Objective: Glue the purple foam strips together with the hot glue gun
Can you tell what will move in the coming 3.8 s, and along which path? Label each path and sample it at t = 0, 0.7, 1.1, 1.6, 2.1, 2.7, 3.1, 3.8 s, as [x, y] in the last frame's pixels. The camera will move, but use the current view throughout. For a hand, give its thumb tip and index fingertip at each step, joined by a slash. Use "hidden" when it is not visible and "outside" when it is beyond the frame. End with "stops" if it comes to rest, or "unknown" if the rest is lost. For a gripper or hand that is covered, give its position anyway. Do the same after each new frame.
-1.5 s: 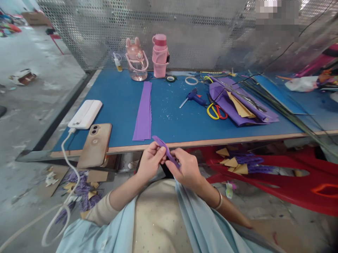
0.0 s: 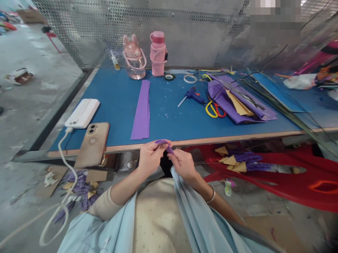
narrow purple foam strip: [166, 145] [163, 125] [164, 118] [156, 118] [158, 119] [159, 120] [156, 118] [160, 118]
blue hot glue gun: [193, 95] [193, 95] [191, 91] [191, 90] [185, 94] [188, 97] [198, 89] [188, 96]
left hand: [168, 143]/[171, 144] [165, 129]/[161, 132] [160, 122]/[165, 114] [157, 118]/[161, 114] [159, 120]/[163, 114] [159, 120]/[163, 115] [157, 118]/[160, 113] [157, 118]/[160, 117]
right hand: [170, 153]/[168, 158] [188, 107]/[189, 102] [191, 97]/[192, 90] [201, 96]/[191, 99] [192, 103]/[184, 103] [193, 105]/[185, 103] [206, 95]/[195, 92] [197, 99]/[184, 97]

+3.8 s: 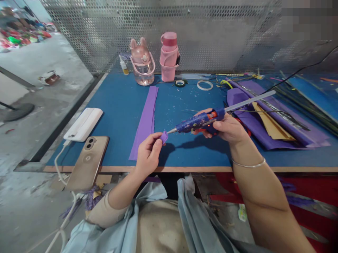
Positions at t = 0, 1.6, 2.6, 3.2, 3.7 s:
narrow purple foam strip: [164, 138] [163, 201] [168, 151] [165, 114] [150, 157]
blue hot glue gun: [202, 122] [206, 112] stops
left hand: [160, 140]/[164, 136] [173, 174]/[173, 174] [140, 94]/[143, 95] [147, 109]/[142, 99] [156, 100]/[152, 97]
right hand: [214, 124]/[196, 117] [178, 168]/[179, 170] [176, 178]/[176, 160] [164, 122]/[164, 117] [150, 143]/[148, 142]

